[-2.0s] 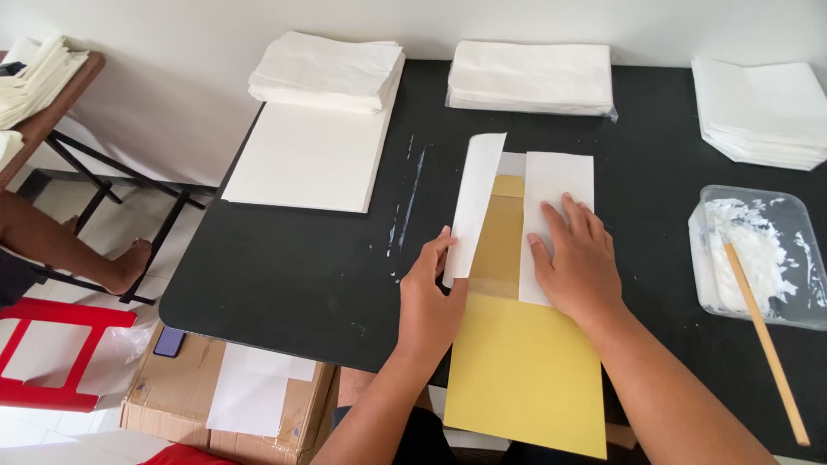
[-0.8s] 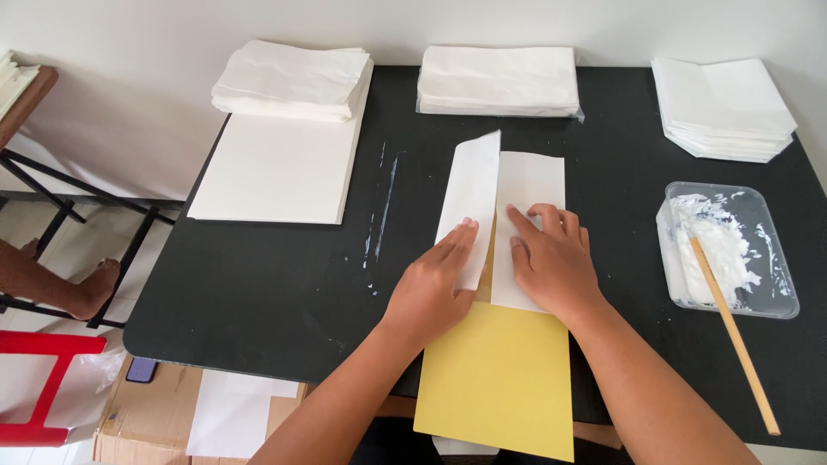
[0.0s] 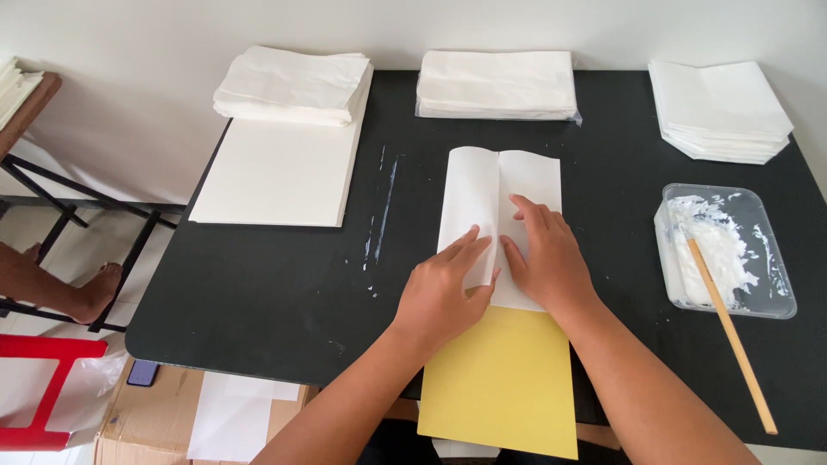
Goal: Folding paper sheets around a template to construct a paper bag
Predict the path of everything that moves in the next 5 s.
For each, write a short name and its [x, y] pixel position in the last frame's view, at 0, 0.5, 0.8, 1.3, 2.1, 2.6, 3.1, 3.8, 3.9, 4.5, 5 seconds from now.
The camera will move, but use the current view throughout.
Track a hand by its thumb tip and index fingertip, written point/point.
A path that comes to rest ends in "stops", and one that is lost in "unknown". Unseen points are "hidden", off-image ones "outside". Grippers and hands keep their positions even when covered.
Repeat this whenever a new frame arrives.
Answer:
left hand: [487, 282]/[487, 242] [466, 287]/[477, 253] [452, 279]/[464, 249] [470, 286]/[487, 261] [479, 299]/[498, 271] [477, 299]/[495, 282] [486, 312]/[500, 286] [487, 314]/[501, 288] [484, 316]/[497, 291] [486, 224]/[486, 188] [509, 241]/[498, 202]
right hand: [508, 238]/[515, 201] [514, 233]/[515, 203] [524, 234]/[509, 208] [520, 232]/[515, 206] [520, 230]/[514, 211] [512, 228]/[502, 204] [511, 227]/[502, 202] [511, 225]/[504, 201] [513, 224]/[509, 198] [519, 222]/[510, 199] [525, 227]/[511, 200]

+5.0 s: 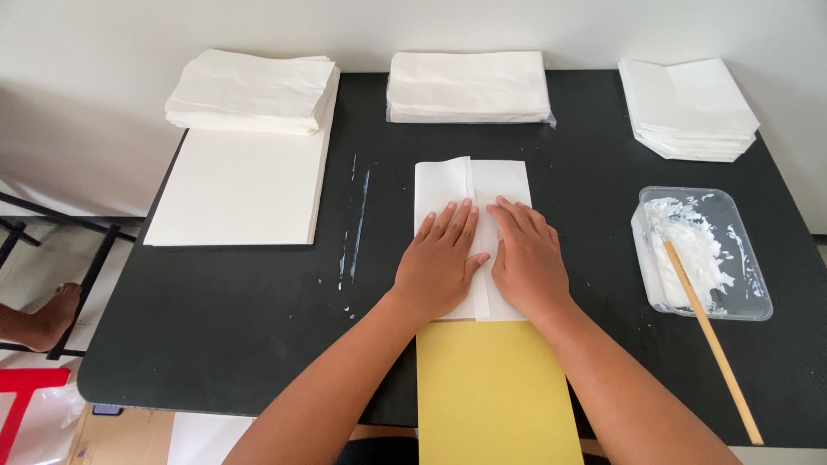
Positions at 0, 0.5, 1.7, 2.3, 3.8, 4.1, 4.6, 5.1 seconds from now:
left hand: [489, 254]/[476, 213] [480, 227]/[484, 199] [475, 235]/[477, 202] [472, 233]/[477, 198] [485, 196]/[473, 160] [476, 167]/[469, 131] [399, 164]/[408, 150] [388, 183]/[408, 177]
right hand: [505, 238]/[490, 210] [506, 237]/[492, 210] [496, 247]/[481, 227] [487, 325]/[475, 287] [474, 347]/[467, 300] stops

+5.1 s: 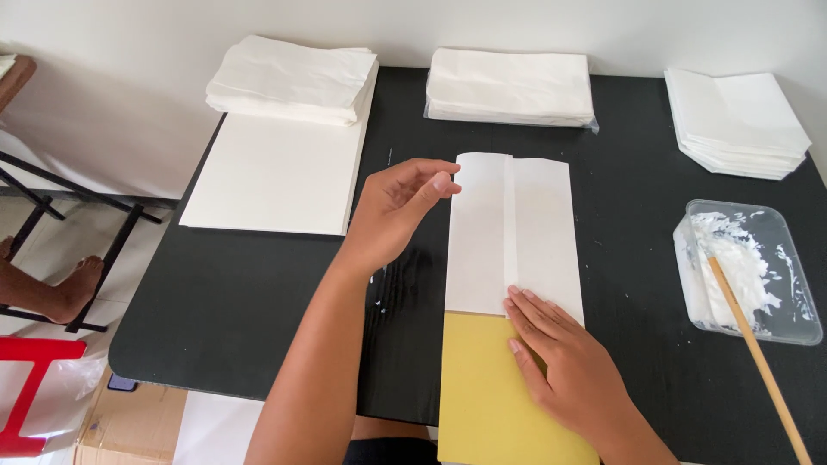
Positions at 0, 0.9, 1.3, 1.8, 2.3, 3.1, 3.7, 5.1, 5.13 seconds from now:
left hand: [445, 177]/[461, 173] [516, 265]/[515, 216] [521, 265]/[508, 220] [508, 235]/[495, 198] [514, 228]/[505, 192] [535, 361]/[530, 286] stops
right hand: [511, 347]/[501, 301] [513, 350]/[508, 305] [536, 223]/[532, 196] [521, 210]/[529, 184] [522, 210]/[516, 190] [505, 206]/[496, 182] [503, 224]/[490, 192] [528, 193]/[534, 156] [521, 199]/[520, 169]

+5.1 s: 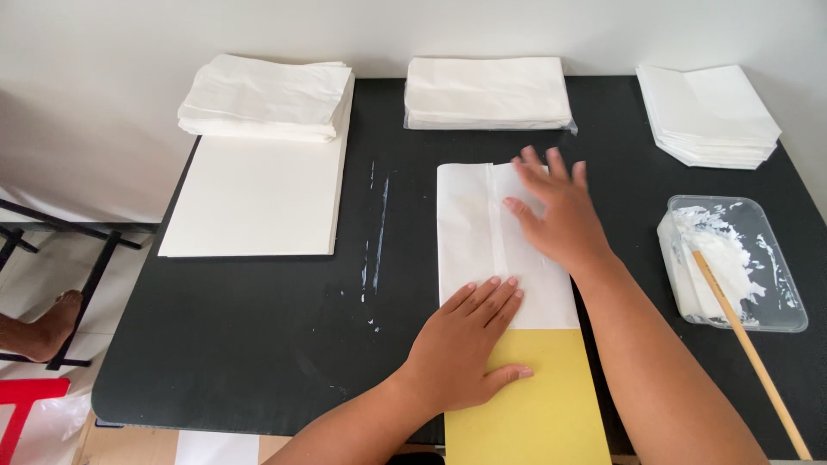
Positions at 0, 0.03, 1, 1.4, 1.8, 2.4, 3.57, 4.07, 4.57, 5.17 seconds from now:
left hand: [531, 371]/[522, 293] [531, 370]/[521, 292] [527, 371]/[529, 308] [521, 357]/[520, 303] [516, 357]/[515, 306] [520, 353]/[518, 314] [520, 359]/[515, 317] [518, 358]/[516, 321] [495, 345]/[502, 322] [492, 318]/[499, 292]
right hand: [511, 199]/[514, 162] [505, 205]/[501, 176] [491, 217]/[478, 186] [491, 218]/[480, 187] [487, 217]/[479, 190] [491, 207]/[509, 164] [493, 188]/[493, 158] [488, 208]/[504, 164] [514, 439]/outside outside

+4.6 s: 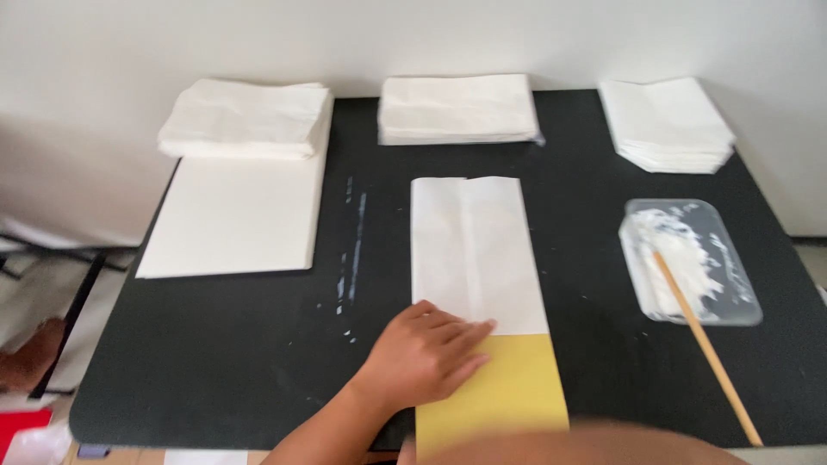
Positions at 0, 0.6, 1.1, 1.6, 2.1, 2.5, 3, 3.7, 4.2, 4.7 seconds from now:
white paper sheet: [474, 254] [476, 254] [478, 247] [481, 256] [480, 258] [478, 269] [475, 275] [477, 269] [480, 274] [476, 265]
yellow cardboard template: [488, 384] [491, 393] [493, 378] [497, 379] [491, 377] [486, 380] [484, 378] [490, 373] [489, 374] [484, 363]
left hand: [469, 352]/[476, 329] [463, 325]/[468, 299] [453, 238]/[442, 204] [455, 239]/[440, 209] [458, 239]/[443, 202] [456, 230]/[454, 206] [452, 234]/[456, 209] [441, 237]/[449, 218] [440, 241]/[453, 226] [452, 239]/[462, 220]
right hand: [444, 431]/[436, 460] outside [502, 237]/[513, 199] [492, 241]/[499, 199] [494, 230]/[503, 193] [499, 234]/[493, 213] [499, 240]/[497, 213] [503, 236]/[498, 218] [510, 241]/[509, 233] [501, 241]/[498, 226]

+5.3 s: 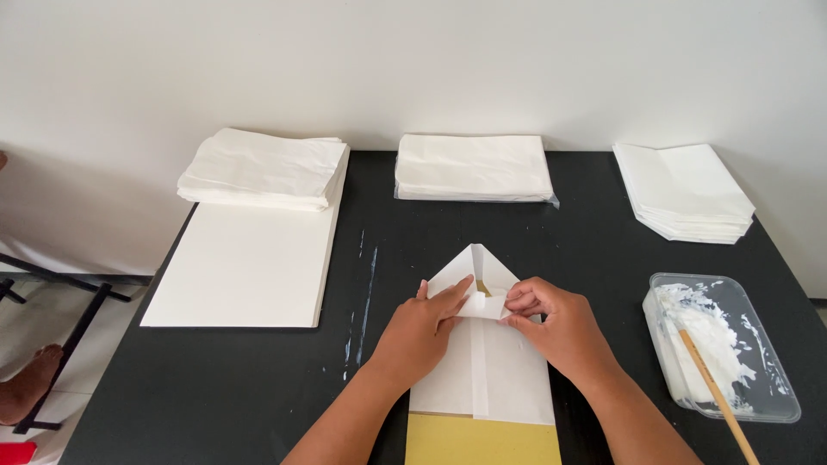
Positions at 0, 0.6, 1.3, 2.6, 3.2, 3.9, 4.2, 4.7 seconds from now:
yellow cardboard template: [482, 443] [485, 438] [489, 435] [493, 460] outside stops
left hand: [456, 318]/[468, 281] [459, 320]/[475, 298] [485, 340]/[482, 339] [497, 325]/[506, 310] [496, 323]/[503, 303] [490, 332]/[498, 318] [498, 346]/[498, 324] [486, 350]/[500, 318]
right hand: [510, 320]/[507, 296] [511, 317]/[507, 303] [505, 320]/[486, 298] [524, 319]/[510, 310] [524, 314]/[516, 315] [522, 316]/[516, 314] [524, 318]/[518, 315] [521, 343]/[509, 324]

